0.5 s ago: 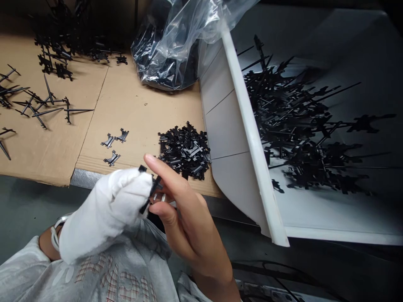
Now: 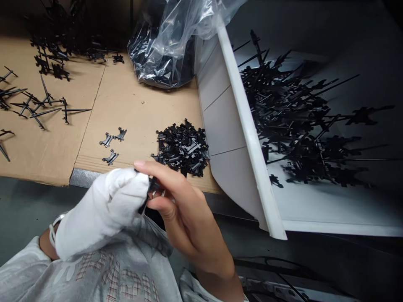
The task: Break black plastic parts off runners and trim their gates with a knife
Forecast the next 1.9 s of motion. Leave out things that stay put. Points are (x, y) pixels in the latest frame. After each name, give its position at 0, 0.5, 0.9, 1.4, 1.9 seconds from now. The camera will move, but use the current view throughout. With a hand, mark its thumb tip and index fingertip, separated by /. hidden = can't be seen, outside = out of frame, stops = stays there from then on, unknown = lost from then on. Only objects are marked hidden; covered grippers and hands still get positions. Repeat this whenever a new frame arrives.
utility knife: (157, 194) (180, 187) (189, 182) (206, 143) (197, 182)
small black plastic part: (146, 188) (153, 187) (162, 168) (190, 139) hidden
right hand: (137, 203)/(118, 159) (139, 187)/(150, 183) (161, 157)/(162, 167) (188, 140)/(189, 139) (172, 149)/(169, 151)

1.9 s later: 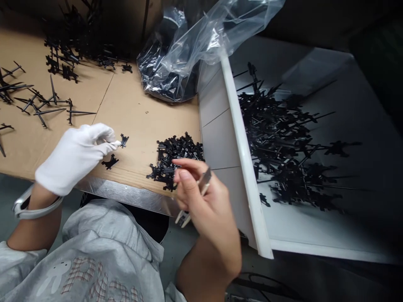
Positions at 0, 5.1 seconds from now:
utility knife: (195, 196) (179, 225)
small black plastic part: (108, 143) (151, 184)
left hand: (116, 146)/(110, 151) (152, 176)/(128, 209)
right hand: (175, 162)/(170, 162) (185, 193)/(174, 214)

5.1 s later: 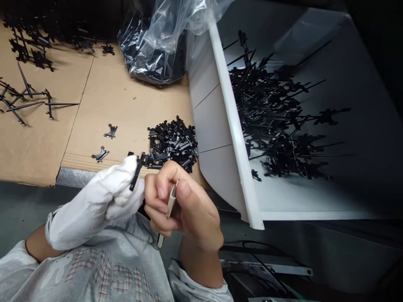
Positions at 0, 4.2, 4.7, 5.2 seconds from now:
utility knife: (169, 210) (158, 182) (159, 182) (194, 181)
small black plastic part: (136, 171) (151, 175) (151, 175) (170, 165)
right hand: (172, 176)/(164, 199) (129, 190)/(157, 194) (118, 184)/(153, 194) (157, 169)/(167, 153)

